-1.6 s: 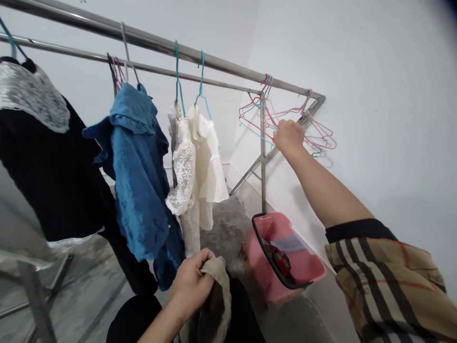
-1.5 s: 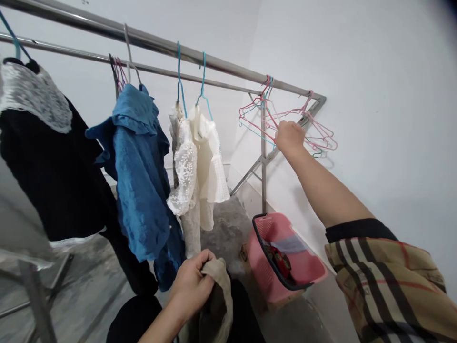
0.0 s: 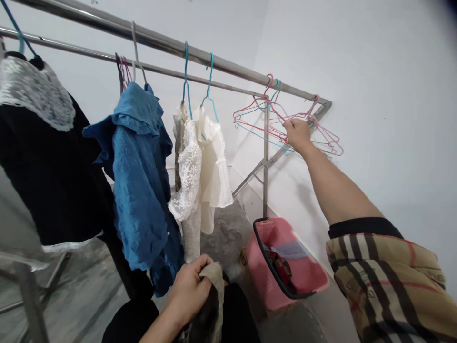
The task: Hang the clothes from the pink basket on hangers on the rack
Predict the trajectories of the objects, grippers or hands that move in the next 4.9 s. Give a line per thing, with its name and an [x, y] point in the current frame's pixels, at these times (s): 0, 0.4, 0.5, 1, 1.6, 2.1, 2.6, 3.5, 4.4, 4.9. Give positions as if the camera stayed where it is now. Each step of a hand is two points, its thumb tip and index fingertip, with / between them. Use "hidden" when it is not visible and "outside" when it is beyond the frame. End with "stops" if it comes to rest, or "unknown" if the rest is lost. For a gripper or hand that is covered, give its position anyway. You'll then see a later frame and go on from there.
khaki collared shirt: [210, 305] [203, 313] [203, 308] [213, 289] [229, 301] [227, 299] [210, 299] [226, 299] [218, 296] [226, 274]
red hanger: [263, 112] [263, 132] [280, 156] [285, 319] [263, 294] [261, 265] [246, 254] [226, 269] [215, 256] [223, 238]
left hand: [215, 273]/[214, 279] [210, 267]/[209, 271] [208, 257]/[206, 259] [220, 239]/[214, 240] [235, 267]/[237, 274] [221, 268]/[229, 251] [217, 263]/[211, 245] [194, 287]/[193, 273] [177, 273]/[175, 267] [191, 249]/[192, 246]
right hand: [287, 123]/[282, 126] [297, 164]/[289, 167] [303, 216]/[297, 213] [304, 311]/[287, 308] [256, 284]/[246, 291] [273, 263]/[274, 257] [249, 280]/[246, 275] [276, 265]/[273, 264] [283, 287]/[276, 275] [287, 257]/[276, 236]

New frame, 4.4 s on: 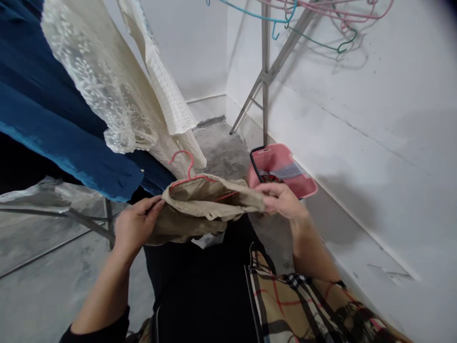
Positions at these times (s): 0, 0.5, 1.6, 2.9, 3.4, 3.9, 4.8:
khaki collared shirt: [204, 212] [202, 196] [264, 187] [206, 118] stops
red hanger: [196, 185] [193, 167] [270, 121] hidden hidden hidden hidden
red patterned top: [270, 178] [270, 178] [270, 178] [270, 178] [270, 178] [270, 181] [298, 148]
left hand: [162, 202]/[163, 198] [153, 182]/[157, 180] [172, 173]/[175, 164] [209, 185]/[208, 179] [229, 180]/[229, 181] [227, 180]/[227, 182] [247, 178]/[241, 158]
right hand: [261, 199]/[256, 191] [265, 175]/[256, 157] [355, 142]/[346, 143] [239, 83]/[240, 70] [267, 183]/[269, 182] [263, 176]/[265, 177] [333, 104]/[337, 95]

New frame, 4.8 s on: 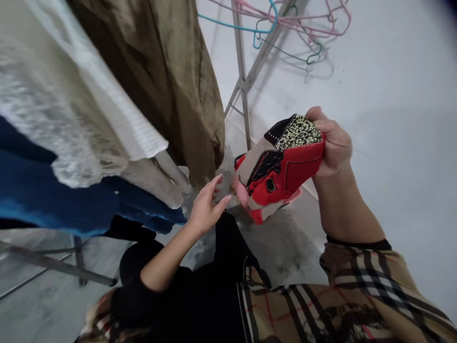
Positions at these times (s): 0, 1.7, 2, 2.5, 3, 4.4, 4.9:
red patterned top: [278, 167] [230, 236] [247, 230] [248, 255] [260, 267] [215, 221] [222, 223]
left hand: [230, 197]/[222, 176] [184, 244]/[186, 247] [216, 266]/[224, 258] [220, 233]/[223, 231] [237, 254]/[233, 255] [160, 204]/[162, 199] [179, 225]/[183, 219]

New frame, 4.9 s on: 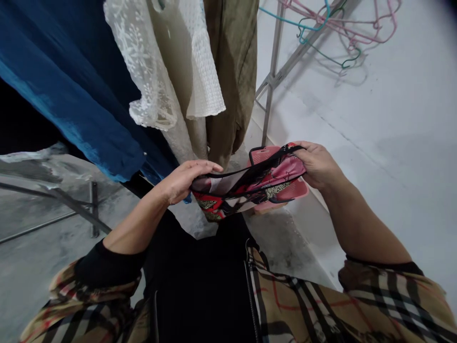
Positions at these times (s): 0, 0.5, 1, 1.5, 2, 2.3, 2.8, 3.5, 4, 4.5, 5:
red patterned top: [246, 185] [233, 185] [238, 180] [242, 182] [240, 184] [241, 181] [234, 178] [223, 191] [223, 193] [223, 188] [221, 189]
left hand: [216, 175]/[218, 173] [193, 149]/[193, 149] [187, 161]/[194, 156] [185, 157]/[188, 156] unknown
right hand: [285, 152]/[285, 150] [275, 165]/[273, 160] [291, 154]/[284, 146] [294, 155]/[298, 152] [284, 153]/[282, 155] [290, 146]/[291, 149] [288, 150]/[289, 155] [262, 177]/[269, 178] [269, 167]/[276, 169] [274, 166]/[281, 167] [264, 177]/[266, 180]

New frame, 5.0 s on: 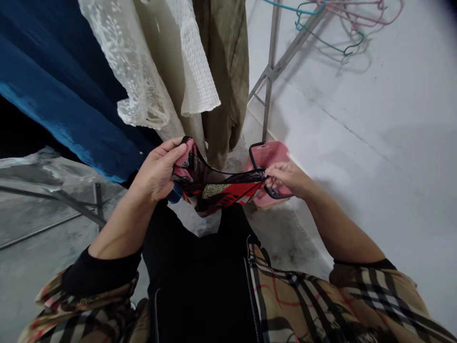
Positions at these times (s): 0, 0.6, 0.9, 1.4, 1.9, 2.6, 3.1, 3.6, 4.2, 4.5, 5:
red patterned top: [218, 187] [226, 192] [237, 182] [228, 190] [225, 182] [251, 190] [229, 196] [222, 197] [226, 193] [232, 196] [236, 197]
light blue hanger: [296, 9] [296, 9] [296, 9] [296, 9] [296, 9] [296, 9] outside outside [290, 194] [273, 203] [265, 180]
left hand: [191, 146]/[192, 143] [211, 182]/[220, 173] [198, 184]/[205, 176] [182, 170]/[182, 166] [190, 164]/[193, 158] [232, 182]/[232, 184] [230, 184]/[228, 187] [220, 180]/[215, 182] [225, 169]/[218, 176] [227, 171]/[227, 177] [229, 185]/[233, 180]
right hand: [262, 173]/[264, 177] [238, 151]/[234, 158] [272, 132]/[264, 136] [264, 179]/[261, 177] [268, 160]/[268, 165] [293, 169]/[295, 168] outside outside [309, 198]/[295, 205] [287, 209]/[279, 217] [268, 180]/[263, 177]

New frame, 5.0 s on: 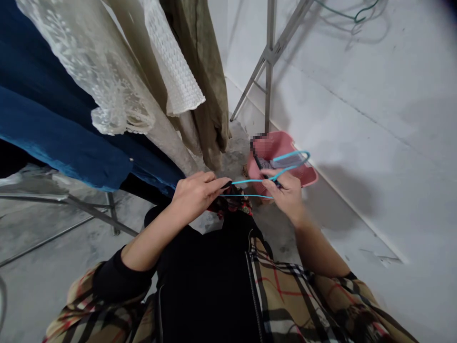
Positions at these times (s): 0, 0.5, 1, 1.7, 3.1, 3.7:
red patterned top: [232, 200] [216, 196] [219, 191] [220, 188] [283, 157] [240, 16]
light blue hanger: [261, 183] [249, 169] [218, 167] [216, 168] hidden hidden
left hand: [224, 188]/[229, 182] [202, 176]/[205, 170] [178, 180]/[181, 176] [178, 183]/[181, 179] [194, 175]/[196, 165] [181, 183]/[185, 176]
right hand: [266, 180]/[261, 176] [243, 206]/[242, 201] [270, 187]/[270, 190] [274, 196]/[275, 203] unknown

